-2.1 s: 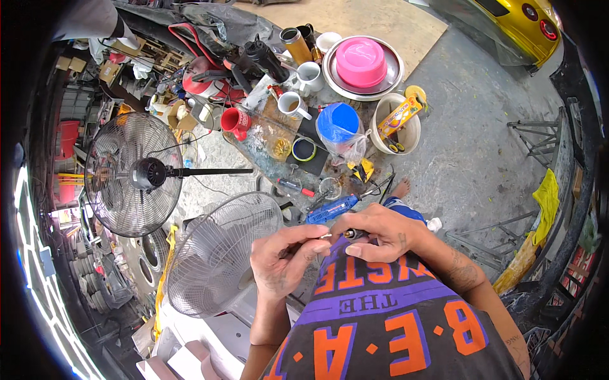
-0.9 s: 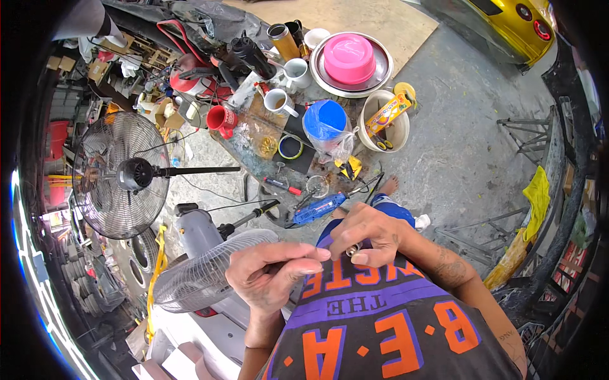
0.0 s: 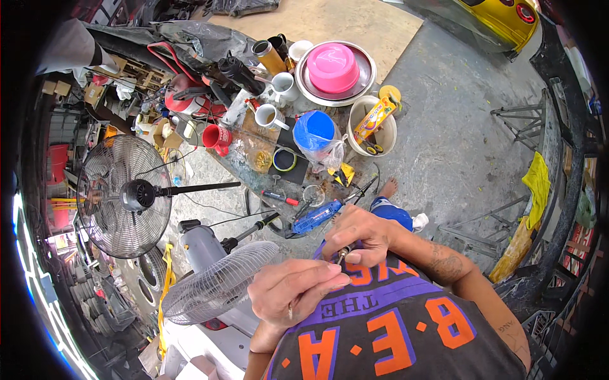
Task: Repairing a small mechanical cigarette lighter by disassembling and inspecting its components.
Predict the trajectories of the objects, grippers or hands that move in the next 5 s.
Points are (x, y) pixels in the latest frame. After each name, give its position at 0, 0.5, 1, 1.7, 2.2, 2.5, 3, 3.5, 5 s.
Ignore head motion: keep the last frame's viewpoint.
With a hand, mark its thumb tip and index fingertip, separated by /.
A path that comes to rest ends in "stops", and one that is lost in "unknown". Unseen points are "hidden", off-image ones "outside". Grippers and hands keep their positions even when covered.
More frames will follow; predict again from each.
black rotary tool handpiece: (350, 248) (336, 287) (340, 299) (343, 301) (341, 304) (339, 303) (329, 288) (337, 296) (347, 294)
thin metal rotary bit: (339, 261) (320, 293) (321, 302) (321, 313) (312, 320) (311, 316) (302, 300) (305, 301) (323, 303)
small silver collet nut: (344, 252) (326, 290) (327, 299) (328, 310) (322, 311) (321, 309) (313, 296) (318, 297) (330, 300)
brown tapered grinding bit: (291, 313) (271, 334) (271, 338) (270, 344) (296, 355) (291, 347) (282, 326) (282, 322) (305, 331)
left hand: (344, 277)/(331, 267) (322, 295)/(311, 291) (310, 307)/(311, 305) (322, 321)/(315, 312) (305, 331)/(295, 323) (308, 329)/(300, 318) (298, 309)/(292, 303) (299, 310)/(297, 301) (307, 320)/(312, 300)
right hand: (348, 259)/(329, 256) (331, 298)/(314, 289) (332, 310)/(318, 302) (334, 314)/(328, 309) (331, 318)/(328, 314) (328, 315)/(329, 309) (318, 307)/(310, 296) (321, 305)/(315, 299) (332, 309)/(322, 302)

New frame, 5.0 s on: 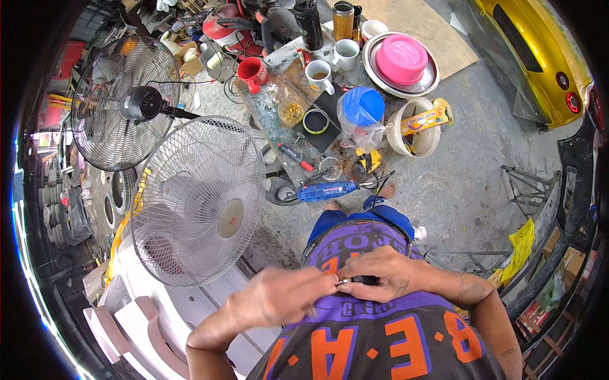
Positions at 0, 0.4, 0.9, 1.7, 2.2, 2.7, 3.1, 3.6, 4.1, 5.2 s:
black rotary tool handpiece: (366, 279) (368, 280) (372, 281) (360, 259) (361, 260) (387, 233) (395, 238) (396, 244) (400, 253) (391, 269)
thin metal rotary bit: (339, 283) (338, 285) (340, 280) hidden hidden (338, 253) (350, 266) (347, 257) (352, 261) (345, 261)
small silver collet nut: (346, 281) (347, 282) (353, 282) (326, 261) (327, 262) (351, 251) (364, 262) (362, 252) (366, 256) (356, 260)
brown tapered grinding bit: (309, 311) (306, 310) hidden hidden hidden hidden hidden hidden (313, 290) (304, 264)
left hand: (311, 298)/(332, 278) (312, 297)/(330, 277) (327, 283)/(332, 274) (320, 244)/(319, 250) (320, 240)/(322, 251) (327, 255)/(331, 254) (340, 268)/(341, 264) (338, 259)/(338, 253) (343, 265)/(342, 265) (333, 260)/(338, 272)
right hand: (346, 292)/(336, 281) (347, 291)/(338, 280) (354, 293)/(345, 281) (332, 270)/(332, 250) (331, 273)/(334, 252) (360, 254)/(355, 245) (372, 264)/(369, 256) (366, 260)/(361, 243) (366, 261)/(362, 247) (360, 267)/(353, 253)

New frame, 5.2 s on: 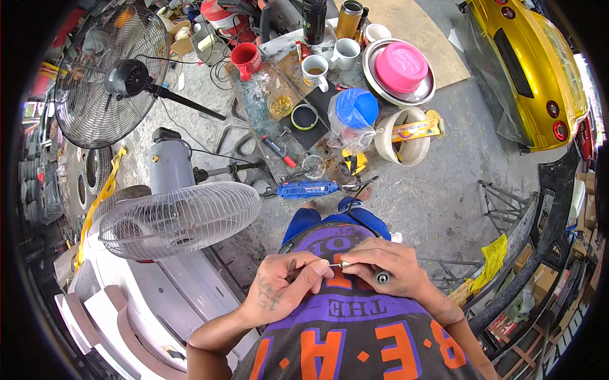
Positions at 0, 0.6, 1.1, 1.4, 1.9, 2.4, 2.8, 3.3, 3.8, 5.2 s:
black rotary tool handpiece: (381, 275) (373, 227) (398, 222) (401, 222) (401, 234) (377, 254) (403, 248) (415, 248) (408, 238) (345, 240)
thin metal rotary bit: (335, 265) (329, 225) (348, 225) (355, 232) (353, 233) (347, 238) (342, 241) (361, 248) (346, 233) (327, 237)
small silver collet nut: (345, 265) (339, 224) (359, 224) (365, 229) (367, 232) (341, 249) (357, 246) (374, 248) (360, 233) (339, 237)
brown tapered grinding bit: (292, 267) (297, 225) (313, 234) (313, 235) (313, 237) (316, 254) (312, 251) (307, 248) (302, 244) (288, 239)
small flat metal wrench: hidden hidden hidden hidden hidden (319, 223) (301, 224) hidden hidden hidden
left hand: (323, 264)/(326, 276) (316, 224)/(325, 239) (339, 227)/(345, 234) (344, 238)/(347, 232) (339, 227)/(341, 250) (324, 224)/(324, 248) (328, 226)/(330, 253) (350, 252)/(352, 251) (337, 234)/(339, 243) (343, 250)/(342, 230)
right hand: (348, 272)/(344, 258) (341, 235)/(338, 218) (362, 228)/(359, 217) (366, 232)/(362, 225) (363, 238)/(361, 225) (340, 255)/(335, 233) (359, 256)/(354, 237) (376, 249)/(372, 239) (364, 244)/(363, 219) (325, 270)/(324, 242)

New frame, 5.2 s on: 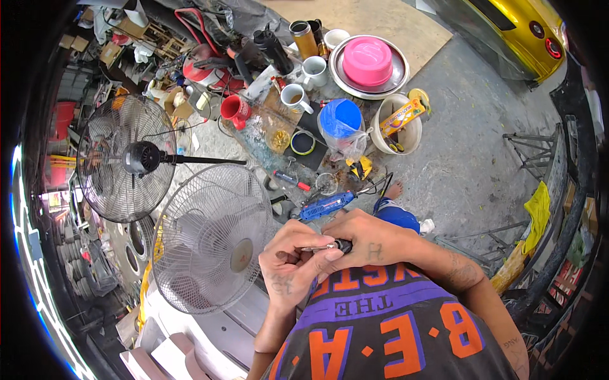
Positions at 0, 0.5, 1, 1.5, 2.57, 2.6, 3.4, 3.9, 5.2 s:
black rotary tool handpiece: (344, 246) (355, 213) (436, 178) (438, 165) (405, 176) (406, 176) (407, 163) (434, 147) (420, 144)
thin metal rotary bit: (318, 248) hidden hidden hidden (434, 140) (436, 139) (428, 106) (417, 97) (390, 109)
small silver collet nut: (333, 245) (377, 206) (413, 170) (440, 141) (425, 151) (427, 151) (423, 125) (422, 114) (400, 122)
brown tapered grinding bit: (285, 256) (293, 216) hidden hidden hidden hidden hidden (382, 196) (367, 102)
small flat metal wrench: hidden hidden hidden hidden hidden hidden (374, 187) (404, 171) hidden
left hand: (338, 256)/(329, 239) (330, 208)/(328, 191) (301, 178)/(299, 177) (336, 176)/(329, 174) (382, 173)/(375, 167) (378, 170)/(372, 165) (377, 196)/(373, 193) (405, 181)/(399, 174) (403, 115)/(398, 116)
right hand: (327, 276)/(328, 252) (368, 220)/(347, 212) (457, 141)/(441, 155) (452, 130)/(430, 129) (425, 136)/(412, 139) (425, 136)/(413, 139) (434, 121)/(422, 122) (429, 107)/(419, 114) (407, 108)/(384, 117)

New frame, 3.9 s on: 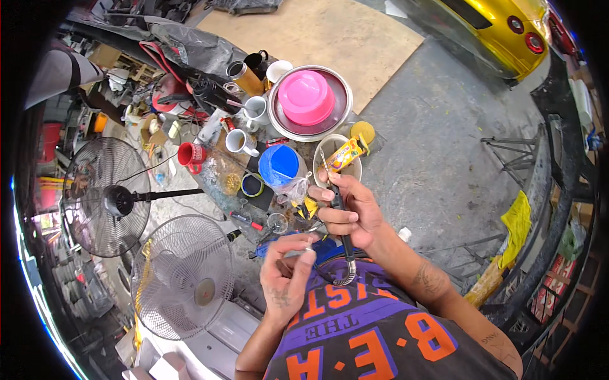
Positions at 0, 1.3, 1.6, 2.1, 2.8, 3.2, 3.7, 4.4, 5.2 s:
black rotary tool handpiece: (342, 218) (325, 217) (324, 218) (322, 217) (323, 221) (322, 218) (324, 213) stops
thin metal rotary bit: (324, 162) (292, 182) (289, 184) (287, 185) (287, 189) (289, 185) (286, 171) stops
small silver collet nut: (330, 181) (303, 194) (301, 197) (300, 199) (300, 203) (301, 198) (302, 190) stops
brown tapered grinding bit: (285, 270) (259, 187) (256, 192) (245, 196) (254, 195) (254, 190) (255, 185) (260, 179) (263, 182)
left hand: (310, 253)/(304, 246) (300, 193)/(297, 192) (300, 196)/(294, 199) (287, 199)/(285, 196) (293, 190)/(292, 196) (291, 188)/(288, 191) (292, 180)/(289, 186) (294, 175)/(291, 178) (296, 177)/(293, 184)
right hand: (338, 172)/(326, 182) (312, 178)/(287, 191) (313, 188)/(294, 197) (310, 191)/(290, 201) (310, 193)/(293, 204) (308, 189)/(295, 201) (311, 182)/(297, 196) (311, 178)/(298, 191) (311, 179)/(299, 190)

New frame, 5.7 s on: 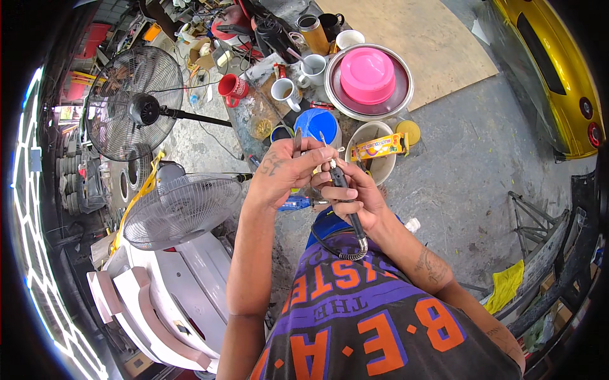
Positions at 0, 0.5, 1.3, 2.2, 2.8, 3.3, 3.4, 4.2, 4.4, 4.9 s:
black rotary tool handpiece: (345, 194) (345, 196) (345, 200) (399, 199) (410, 198) (418, 197) (417, 197) (394, 202) (382, 205) (352, 202)
thin metal rotary bit: (324, 139) (322, 140) (322, 150) (405, 158) (418, 162) (428, 159) (428, 157) (399, 151) (376, 150) (335, 148)
small silver collet nut: (332, 164) (332, 166) (331, 171) (403, 172) (414, 174) (423, 173) (423, 170) (397, 166) (379, 169) (342, 171)
brown tapered grinding bit: (298, 140) (295, 142) (291, 146) (354, 184) (381, 175) (370, 178) (368, 179) (345, 186) (308, 157) (276, 161)
small flat metal wrench: hidden hidden (326, 165) (387, 187) (408, 183) hidden hidden hidden (358, 153) hidden
left hand: (329, 148)/(328, 154) (327, 150)/(325, 157) (322, 154)/(323, 153) (389, 189)/(384, 180) (404, 186)/(403, 178) (420, 182)/(419, 173) (424, 182)/(424, 173) (379, 189)/(378, 167) (350, 164)/(345, 154) (301, 155)/(309, 160)
right hand: (344, 159)/(329, 166) (344, 162)/(329, 169) (344, 165)/(329, 175) (407, 172)/(401, 166) (419, 176)/(412, 171) (428, 175)/(421, 170) (427, 174)/(420, 169) (404, 169)/(386, 166) (384, 171)/(369, 170) (351, 173)/(329, 172)

